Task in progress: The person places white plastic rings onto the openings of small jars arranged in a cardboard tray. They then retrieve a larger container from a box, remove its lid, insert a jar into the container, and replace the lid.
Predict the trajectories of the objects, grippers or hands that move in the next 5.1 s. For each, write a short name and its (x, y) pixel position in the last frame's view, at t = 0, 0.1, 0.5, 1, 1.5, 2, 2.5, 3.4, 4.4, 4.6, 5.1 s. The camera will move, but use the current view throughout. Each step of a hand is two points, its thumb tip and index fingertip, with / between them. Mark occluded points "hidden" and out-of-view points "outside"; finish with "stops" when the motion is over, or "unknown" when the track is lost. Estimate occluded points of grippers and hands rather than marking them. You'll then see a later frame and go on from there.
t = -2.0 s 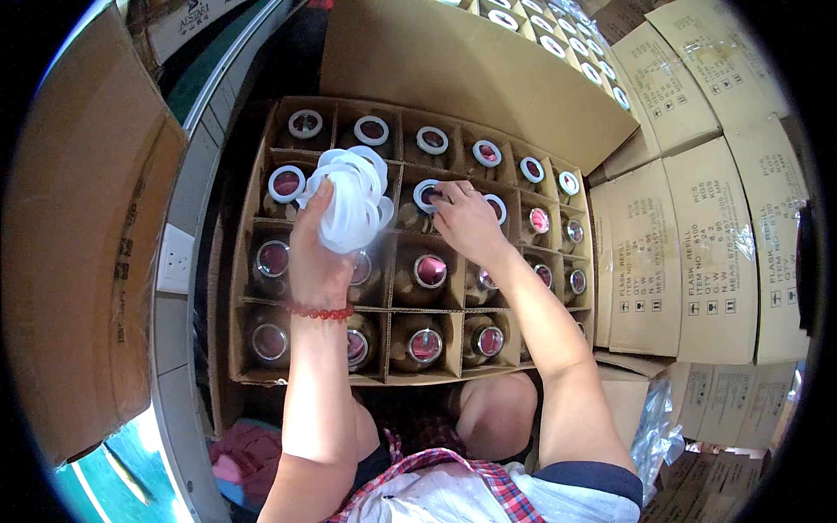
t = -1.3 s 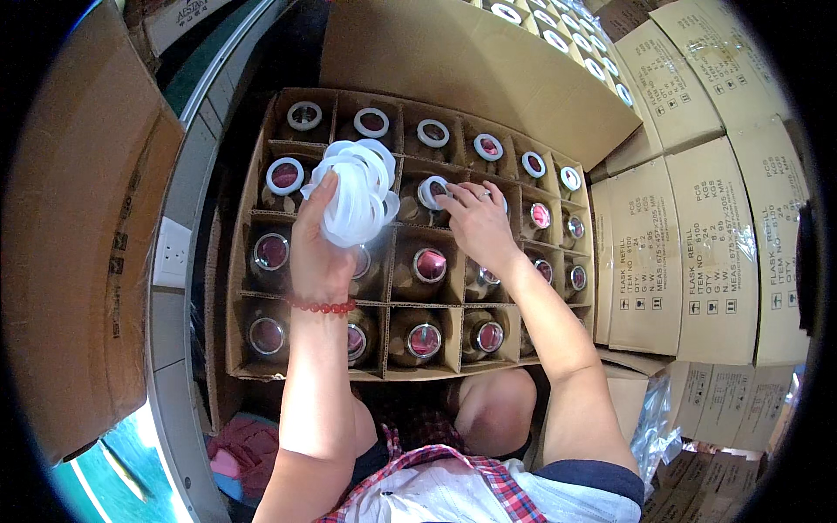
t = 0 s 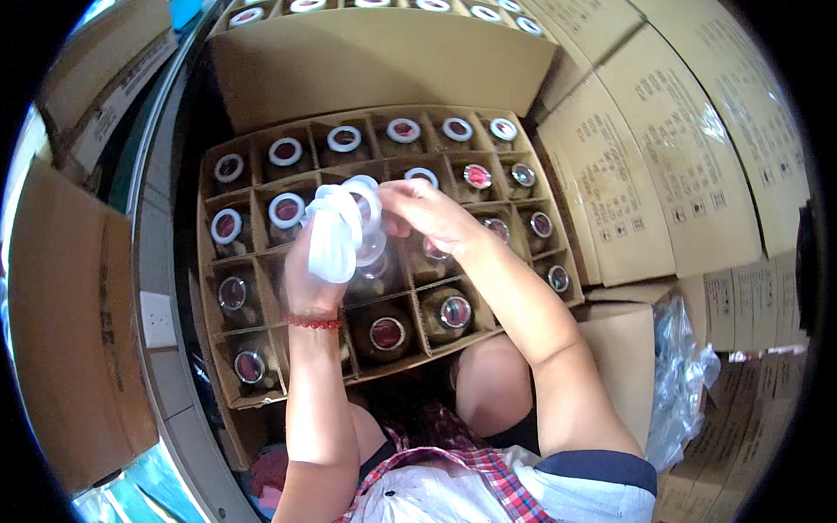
bunch of white plastic rings: (340, 229) (369, 232) (397, 227) (385, 225) (385, 222) (397, 222) (426, 240) (423, 242) (433, 242) (433, 245) (425, 256)
white plastic ring: (361, 200) (391, 177) (483, 166) (478, 178) stops
left hand: (304, 216)/(332, 197) (331, 215)/(358, 199) (366, 212)/(387, 193) (350, 211)/(372, 194) (356, 209)/(380, 193) (372, 207)/(390, 193) (408, 222)/(418, 212) (403, 226)/(406, 215) (417, 226)/(417, 215) (420, 230)/(419, 219) (417, 239)/(420, 227)
right hand: (373, 194)/(363, 214) (408, 187)/(398, 193) (491, 171)/(485, 165) (485, 183)/(490, 175) (476, 183)/(476, 168) (481, 194)/(481, 185) (469, 219)/(453, 203) (534, 183)/(535, 181) (520, 173)/(518, 161) (485, 226)/(473, 207) (548, 208)/(551, 198)

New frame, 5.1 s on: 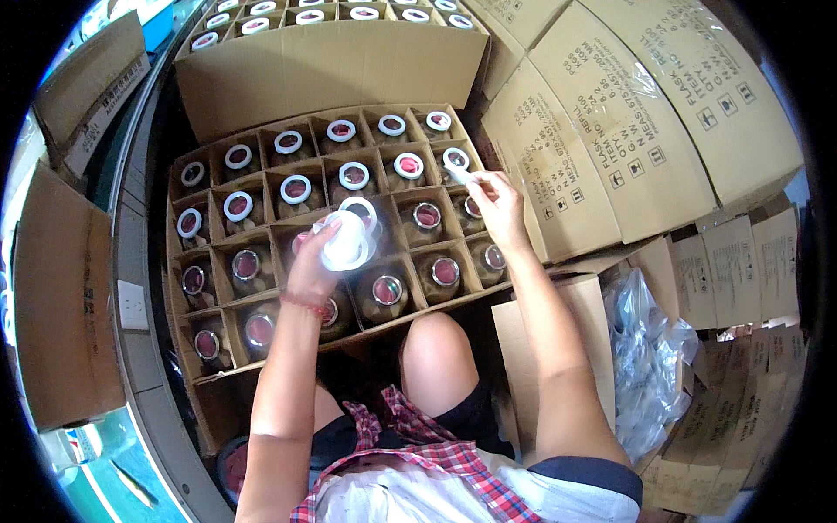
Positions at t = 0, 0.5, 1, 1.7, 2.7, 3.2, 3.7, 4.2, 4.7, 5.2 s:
bunch of white plastic rings: (348, 237) (360, 297) (355, 276) (360, 276) (350, 292) (352, 331) (365, 336) (357, 320) (361, 320) (365, 320)
white plastic ring: (459, 174) (482, 204) (478, 207) stops
white plastic ring: hidden hidden hidden hidden hidden hidden hidden (435, 256) (444, 266) (441, 281)
left hand: (338, 221)/(344, 211) (349, 282)/(349, 271) (345, 261)/(346, 248) (350, 261)/(350, 248) (345, 287)/(349, 264) (337, 318)/(353, 311) (360, 330)/(356, 313) (348, 314)/(346, 298) unknown
right hand: (471, 186)/(474, 176) (493, 216)/(494, 213) (482, 218)/(481, 211) (477, 209)/(473, 194) (500, 272)/(499, 264) (497, 262)/(494, 248) (379, 327)/(386, 318) (444, 245)/(444, 247) (455, 263)/(459, 259) (395, 320)/(396, 291)

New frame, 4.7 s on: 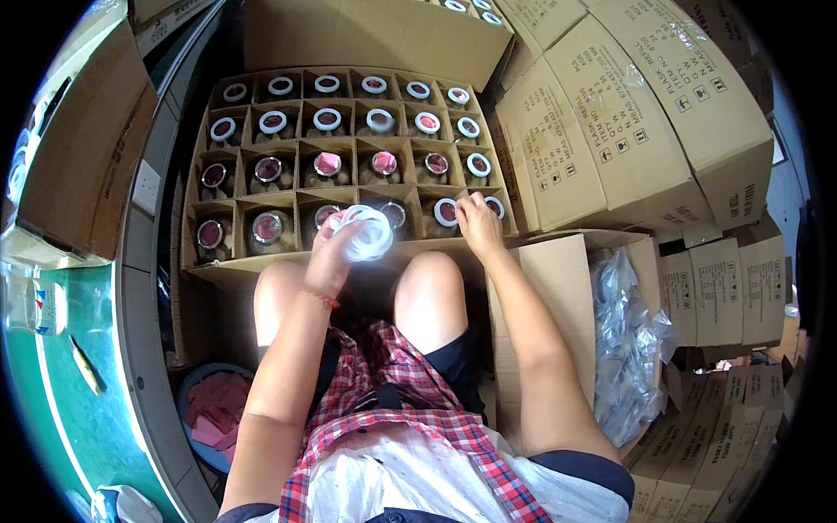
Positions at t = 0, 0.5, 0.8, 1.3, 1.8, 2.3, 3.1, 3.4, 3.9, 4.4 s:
bunch of white plastic rings: (368, 232) (371, 233) (366, 229) (365, 229) (359, 226) (353, 226) (352, 224) (344, 224) (331, 228) (337, 229)
white plastic ring: hidden hidden (386, 205) (438, 162) stops
white plastic ring: hidden hidden hidden hidden hidden (371, 173) (385, 162) (380, 161) hidden hidden
white plastic ring: hidden hidden hidden hidden hidden hidden hidden hidden (354, 141) (336, 161)
right hand: (458, 210)/(462, 209) (402, 229)/(407, 203) (403, 197)/(394, 189) (444, 173)/(442, 164) (446, 174)/(447, 162) (388, 168)/(387, 168) (403, 177)/(396, 169) (385, 174)/(386, 166) (358, 144)/(361, 143) (354, 173)/(350, 166)

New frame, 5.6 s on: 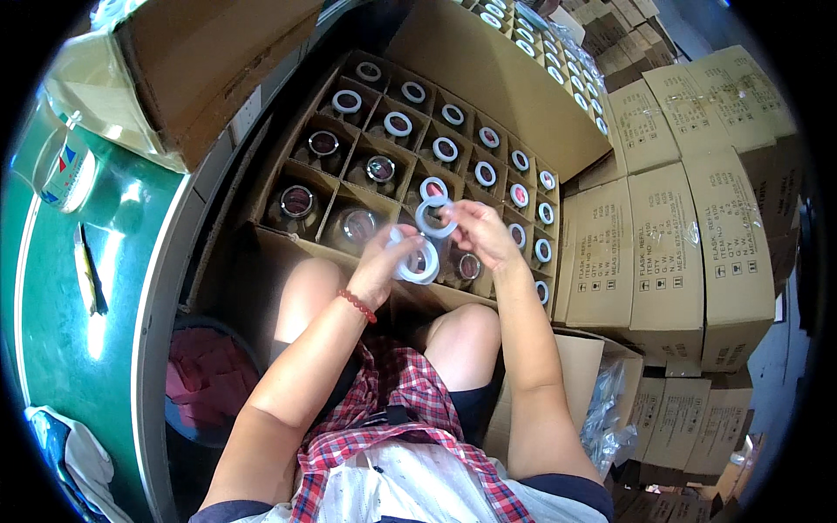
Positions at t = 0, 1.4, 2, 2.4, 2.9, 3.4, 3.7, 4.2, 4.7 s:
bunch of white plastic rings: (413, 258) (407, 245) (403, 242) (407, 240) (386, 227) (376, 229) (367, 228) stops
white plastic ring: (435, 217) (387, 166) (381, 168) (387, 167) (378, 169) stops
white plastic ring: hidden hidden hidden hidden hidden (417, 165) (343, 122) (325, 143) (324, 142)
left hand: (417, 237)/(415, 233) (404, 223)/(402, 218) (400, 222)/(399, 216) (401, 221)/(402, 217) (365, 206)/(376, 205) (376, 224)/(378, 206) (365, 226)/(371, 207) (357, 207)/(370, 207) (353, 205)/(366, 204)
right hand: (447, 210)/(440, 213) (402, 183)/(397, 173) (396, 167)/(390, 150) (403, 166)/(401, 152) (408, 230)/(406, 210) (435, 162)/(431, 159) (354, 132)/(357, 120) (342, 162)/(332, 147) (341, 154)/(326, 139)

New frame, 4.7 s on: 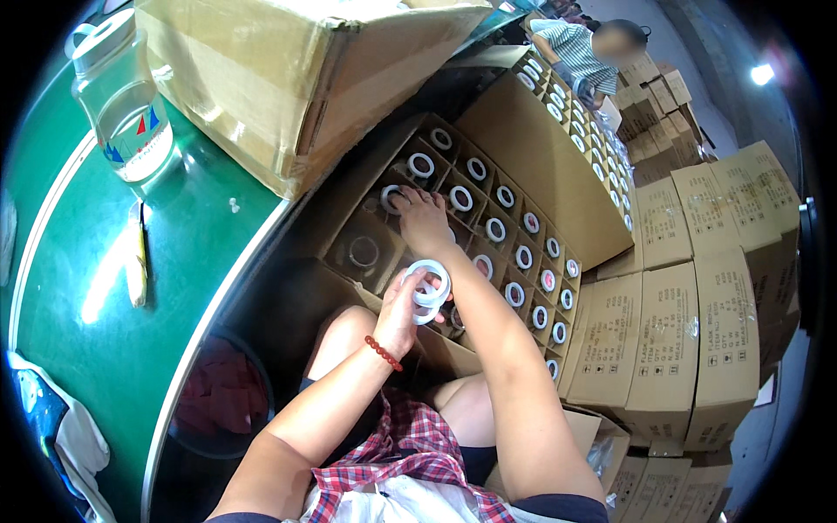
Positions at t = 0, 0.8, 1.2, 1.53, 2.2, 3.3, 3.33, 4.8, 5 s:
bunch of white plastic rings: (426, 289) (419, 285) (404, 295) (362, 293) (286, 340) (291, 345) (292, 345) (290, 339) (293, 338)
white plastic ring: hidden (420, 275) (406, 273) (360, 273) (370, 252) (363, 252) stops
left hand: (421, 270)/(431, 271) (414, 264)/(421, 264) (390, 273)/(411, 271) (355, 272)/(367, 273) (271, 319)/(288, 327) (277, 323)/(292, 330) stops
right hand: (407, 215)/(395, 196) (437, 272)/(432, 269) (417, 267)/(411, 261) (378, 287)/(375, 270) (377, 274)/(375, 264) (367, 273)/(363, 254) (367, 271)/(363, 254) (383, 265)/(379, 254) (382, 261)/(380, 251)

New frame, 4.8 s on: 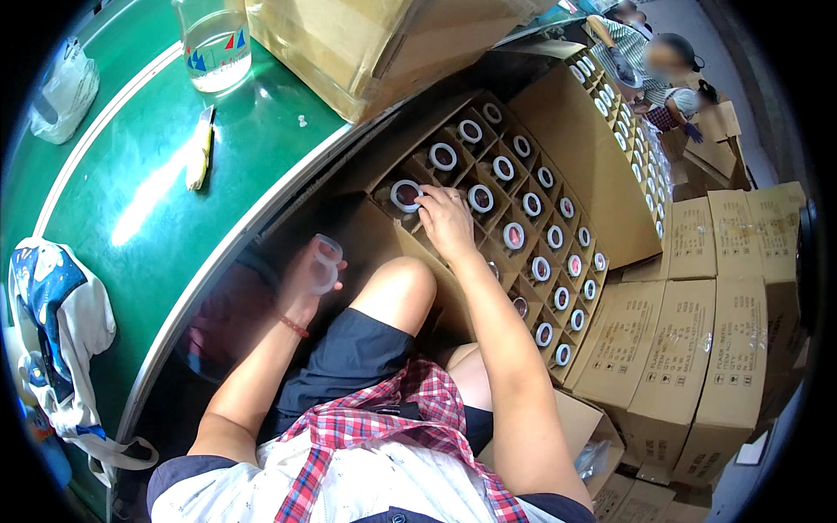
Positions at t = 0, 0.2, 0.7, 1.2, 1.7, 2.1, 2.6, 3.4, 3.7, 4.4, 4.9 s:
bunch of white plastic rings: (323, 264) (326, 262) (403, 184) (407, 183) (407, 187) (409, 184) (404, 183) (407, 185) (409, 177) (387, 237) (367, 242)
white plastic ring: hidden hidden hidden hidden hidden hidden hidden hidden hidden (468, 219) (449, 238)
left hand: (311, 240)/(325, 250) (317, 239)/(329, 249) (406, 194)/(409, 186) (412, 205)/(411, 192) (411, 201)/(410, 187) (407, 201)/(411, 186) (402, 201)/(404, 183) (407, 205)/(407, 187) (412, 198)/(408, 179) (391, 218)/(395, 209) (371, 238)/(378, 222)
right hand: (423, 212)/(421, 201) (423, 208)/(422, 198) (422, 210)/(422, 201) (424, 196)/(425, 191) (429, 197)/(429, 192) (423, 199)/(421, 188) (425, 205)/(427, 190) (428, 206)/(428, 197) (432, 207)/(433, 196) (471, 232)/(475, 224) (455, 259)/(455, 253)

